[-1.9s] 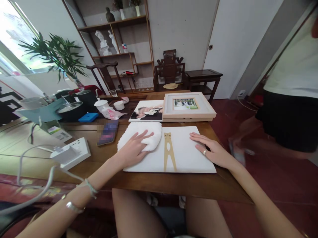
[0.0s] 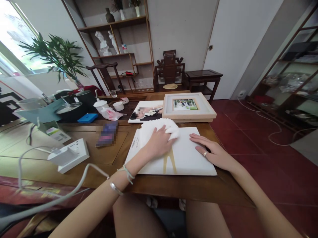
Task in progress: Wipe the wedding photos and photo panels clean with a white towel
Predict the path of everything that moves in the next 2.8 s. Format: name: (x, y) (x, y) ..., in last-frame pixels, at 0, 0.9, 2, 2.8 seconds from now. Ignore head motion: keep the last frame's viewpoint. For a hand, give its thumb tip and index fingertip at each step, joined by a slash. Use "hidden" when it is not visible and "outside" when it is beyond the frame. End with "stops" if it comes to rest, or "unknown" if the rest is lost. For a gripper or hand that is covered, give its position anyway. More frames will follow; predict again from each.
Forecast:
white towel: (159, 132) (173, 136) (192, 171) (177, 147)
left hand: (174, 136)/(173, 135) (192, 144)/(188, 143) (214, 204)/(210, 198) (194, 164)/(191, 160)

